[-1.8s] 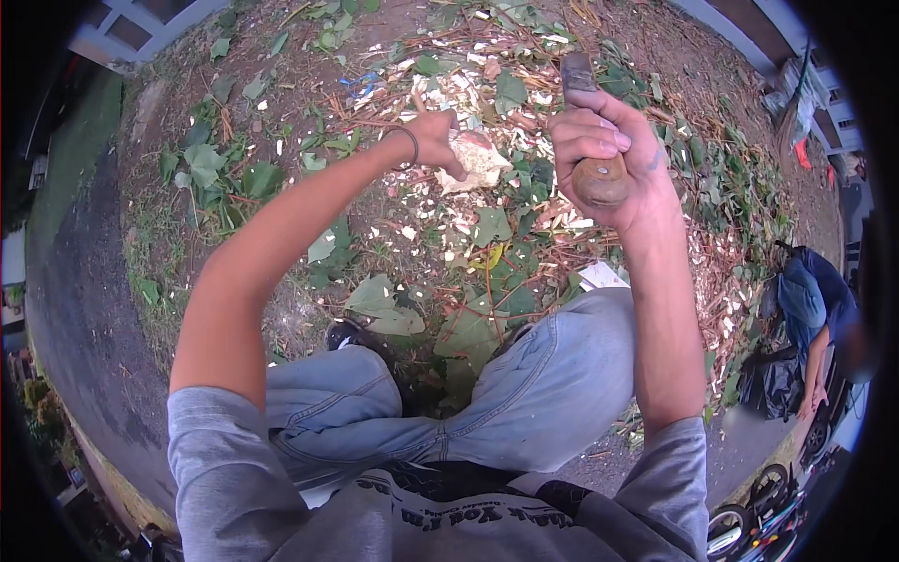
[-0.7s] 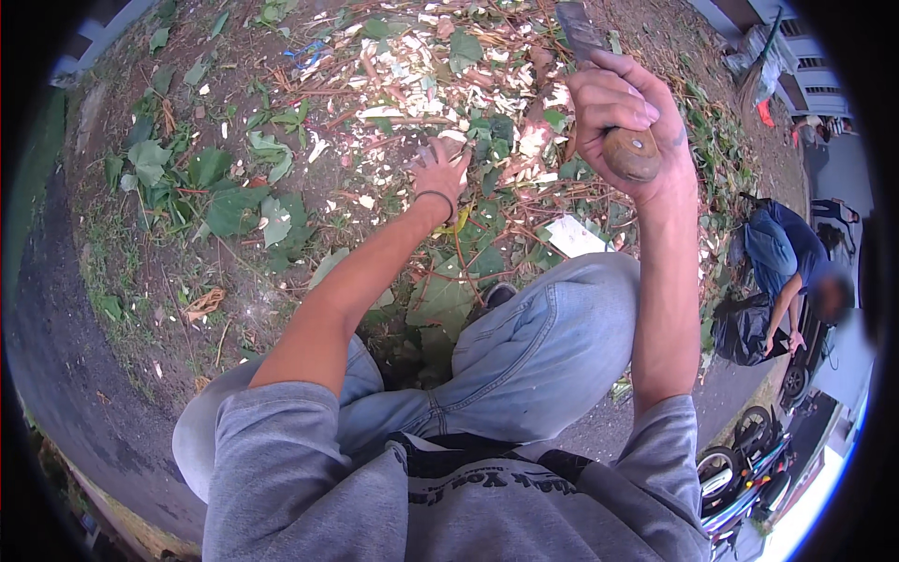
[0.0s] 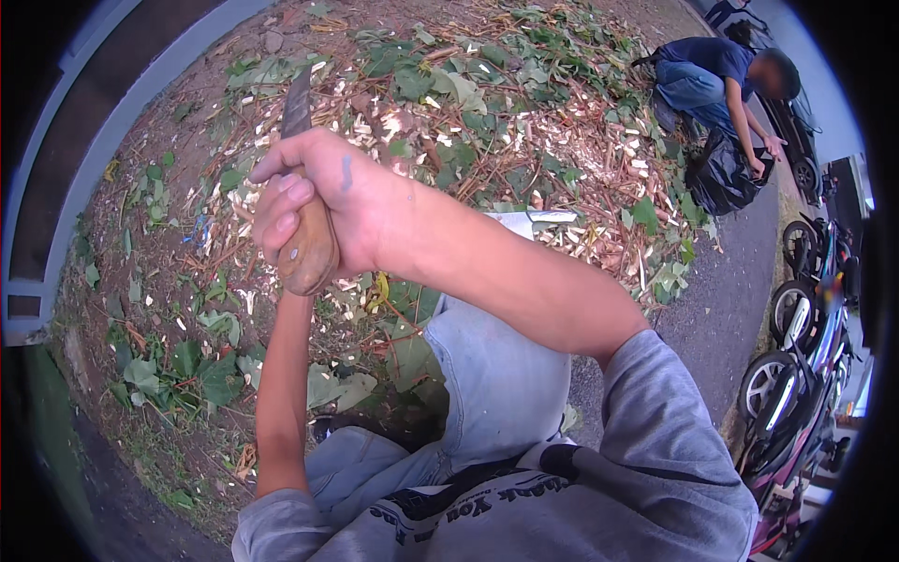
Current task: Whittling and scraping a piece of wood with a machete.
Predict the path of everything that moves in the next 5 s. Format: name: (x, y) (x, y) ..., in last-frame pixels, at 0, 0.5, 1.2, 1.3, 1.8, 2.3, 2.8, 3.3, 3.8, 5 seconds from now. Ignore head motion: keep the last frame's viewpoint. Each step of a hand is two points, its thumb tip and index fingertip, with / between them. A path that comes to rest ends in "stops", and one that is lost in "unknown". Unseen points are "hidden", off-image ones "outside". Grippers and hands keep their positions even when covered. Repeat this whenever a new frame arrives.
machete with wooden handle: (299, 162) (384, 155) (474, 110) (492, 103) (494, 100) (483, 96) (362, 109) (309, 157) (296, 168) (305, 159)
short pale whittled wood chunk: (402, 189) (463, 121) stops
knobby brown log with bark: (287, 169) (287, 169) (287, 169) (287, 169) (349, 139) (354, 156) (286, 264) (276, 340) (310, 351) (263, 329)
left hand: (291, 201)/(306, 173) (438, 122)/(387, 102) (419, 178)/(386, 177) (409, 159)/(387, 175) (414, 153)/(370, 137) (403, 165)/(359, 135) (284, 271)/(296, 249) (298, 353)/(272, 299) (355, 378)/(311, 339) (276, 323)/(283, 307)
right hand: (262, 167)/(308, 169) (332, 160)/(384, 169) (475, 79)/(518, 100) (504, 77)/(536, 99) (516, 82)/(538, 96) (490, 92)/(530, 111) (353, 95)/(395, 106) (306, 142)/(345, 145) (293, 150)/(327, 152) (308, 142)/(340, 143)

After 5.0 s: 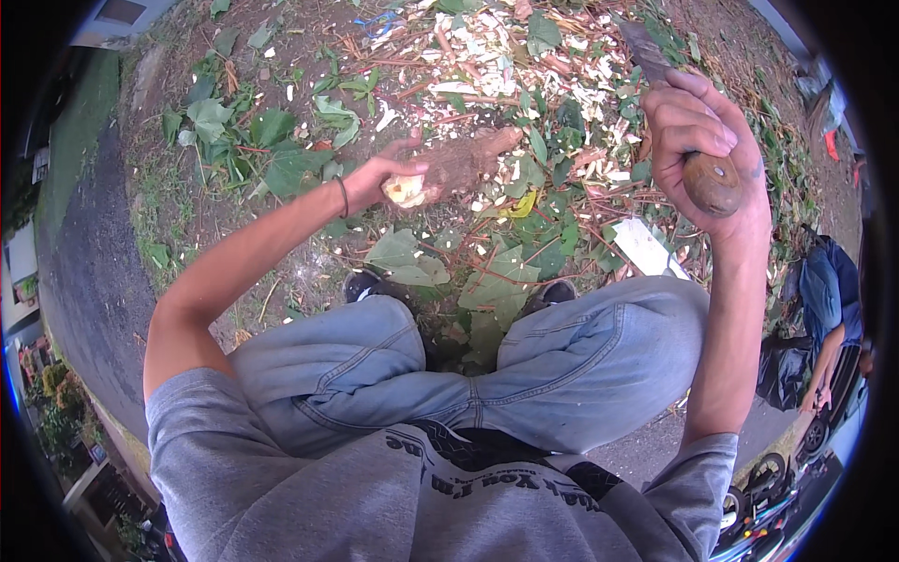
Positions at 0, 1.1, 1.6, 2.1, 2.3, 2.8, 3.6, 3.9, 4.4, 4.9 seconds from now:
machete with wooden handle: (666, 81) (616, 21) (633, 53) (714, 14) (706, 15) outside (530, 67) (605, 6) (467, 135) outside
knobby brown log with bark: (452, 164) (422, 129) (425, 123) (412, 106) (430, 112) (427, 95) (427, 93) (428, 93) (422, 101) (433, 120)
left hand: (419, 161)/(425, 150) (375, 151)/(383, 108) (390, 126)/(374, 101) (385, 95)/(367, 84) (394, 106)/(378, 97) (378, 70)/(373, 64) (395, 32)/(390, 36) (402, 28)/(396, 32) (388, 46)/(389, 55) (401, 101)/(396, 109)
right hand: (678, 73)/(714, 115) (586, 62)/(608, 96) (608, 71)/(628, 102) (679, 29)/(694, 70) unknown

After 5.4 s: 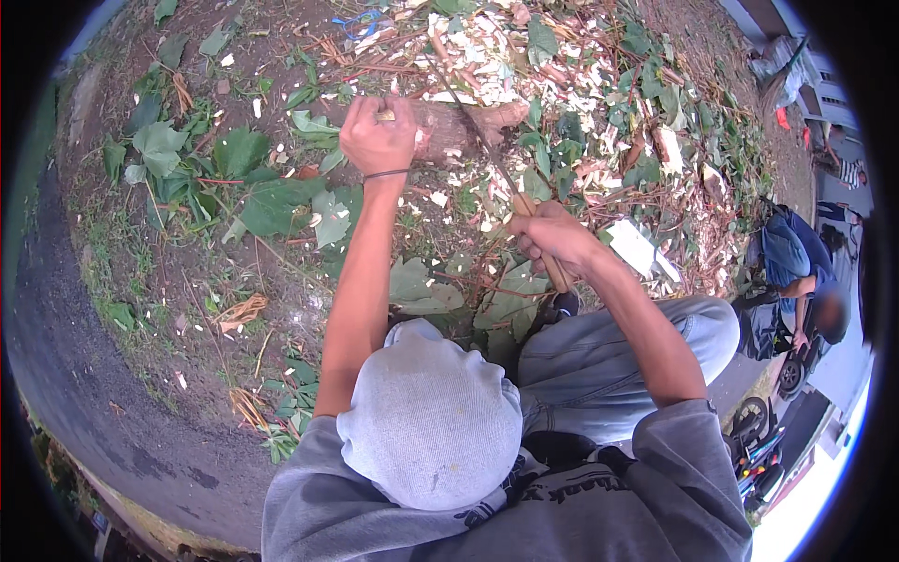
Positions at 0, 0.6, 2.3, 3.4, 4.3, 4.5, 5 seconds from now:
machete with wooden handle: (494, 162) (520, 137) (691, 29) (495, 159) (455, 173) (457, 170) (465, 158)
knobby brown log with bark: (447, 129) (467, 122) (375, 83) (436, 125) (411, 141) (424, 135) (411, 138)
left hand: (394, 100)/(386, 104) (419, 75)/(410, 80) (330, 41)/(324, 52) (390, 79)/(381, 89) (375, 121)/(363, 124) (398, 108)/(377, 111) (369, 112)/(355, 115)
right hand: (510, 225)/(521, 239) (539, 195)/(547, 192) (541, 51)/(527, 56) (509, 241)/(518, 243) (464, 263)/(469, 268) (466, 264)/(470, 267) (495, 247)/(504, 257)

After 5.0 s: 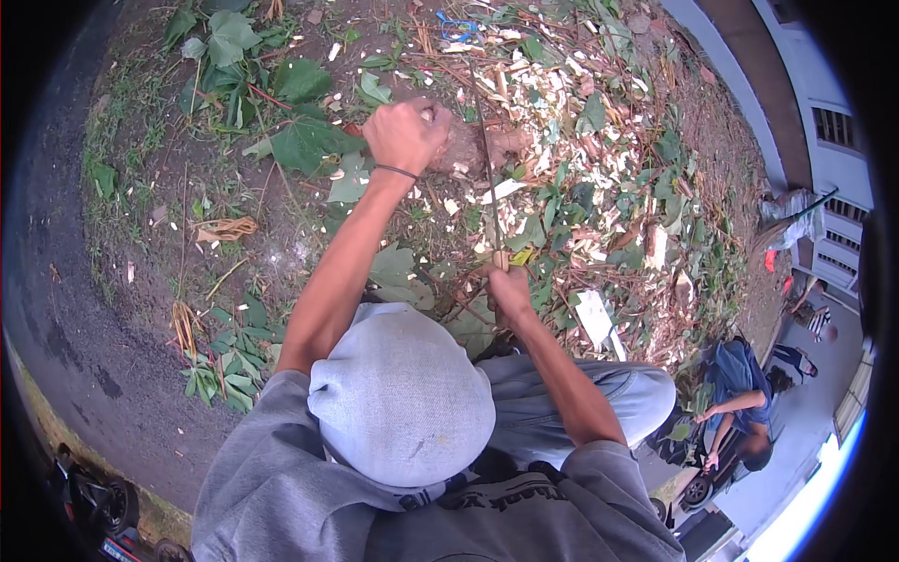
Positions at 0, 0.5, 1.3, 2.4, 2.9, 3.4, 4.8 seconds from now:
machete with wooden handle: (490, 183) (557, 86) (470, 208) (458, 138) (668, 145) (705, 249) (665, 199)
knobby brown log with bark: (462, 145) (461, 149) (459, 157) (406, 98) (382, 93) (397, 130) (459, 116)
left hand: (441, 107)/(426, 103) outside (443, 100)/(421, 65) (359, 81)/(350, 67) (361, 48)/(360, 40) (338, 165)/(381, 114) (445, 155)/(404, 103)
right hand: (483, 267)/(488, 279) (506, 142)/(506, 170) (454, 273)/(457, 285) (456, 250)/(464, 239) (630, 238)/(624, 241) (700, 271)/(694, 286) (644, 264)/(643, 273)

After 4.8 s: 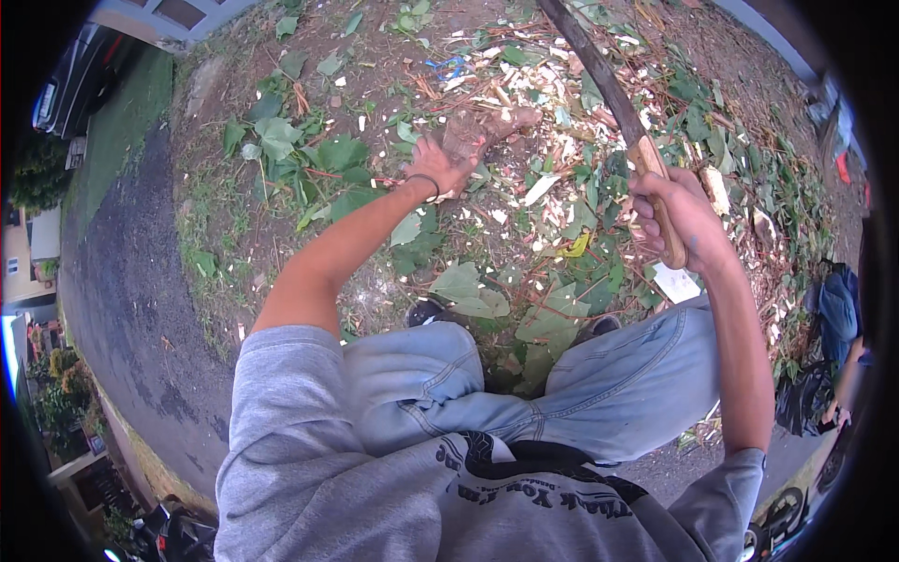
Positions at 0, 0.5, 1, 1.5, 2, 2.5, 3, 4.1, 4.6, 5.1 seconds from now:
machete with wooden handle: (618, 105) (703, 13) (511, 147) (522, 142) (543, 159) (551, 151) (715, 23) (530, 171) (532, 178) (557, 158)
knobby brown log with bark: (475, 136) (491, 135) (478, 131) (486, 135) (510, 140) (511, 160) (517, 143) (470, 141) (487, 123) (484, 132)
left hand: (475, 172)/(428, 143) (481, 159)/(458, 126) (479, 157)/(448, 130) (504, 157)/(460, 126) (516, 162)/(489, 132) (517, 160)/(507, 136) (496, 129)/(493, 132) (459, 181)/(449, 136) (477, 108)/(468, 110) (464, 130)/(456, 141)
right hand: (634, 176)/(643, 188) (662, 34)/(656, 52) (519, 192)/(525, 204) (537, 194)/(546, 199) (545, 232)/(551, 236) (563, 189)/(576, 188) outside/(717, 18) (533, 230)/(547, 232) (532, 218)/(546, 222) (579, 183)/(596, 188)

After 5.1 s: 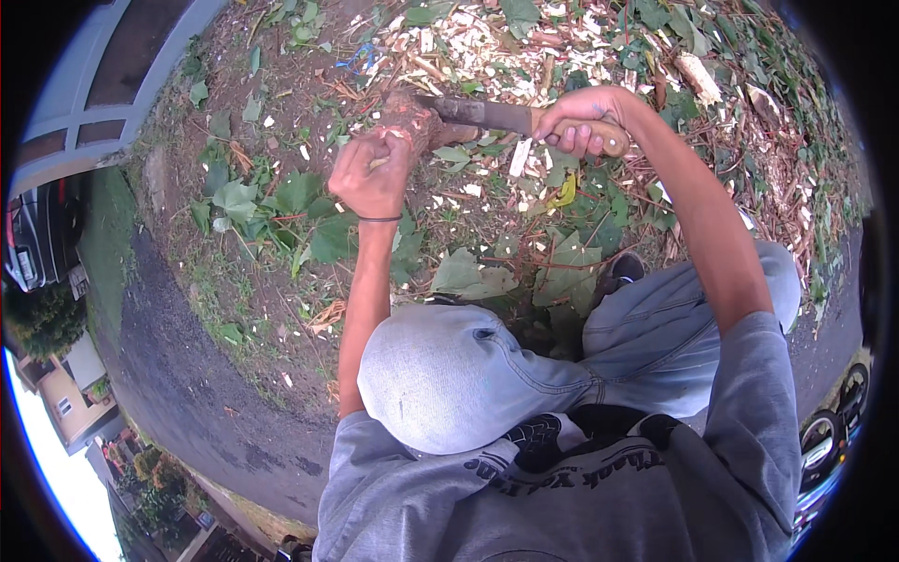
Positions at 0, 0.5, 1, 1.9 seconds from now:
machete with wooden handle: (503, 118) (546, 60) (593, 22) (608, 74)
knobby brown log with bark: (409, 128) (406, 126) (417, 136) (442, 114)
left hand: (389, 136)/(384, 152) (371, 106)/(367, 121) (371, 119)/(386, 119) (387, 79)/(405, 82)
right hand: (537, 136)/(558, 135) (532, 119)/(546, 133) (548, 15)/(556, 44) (559, 47)/(562, 75)

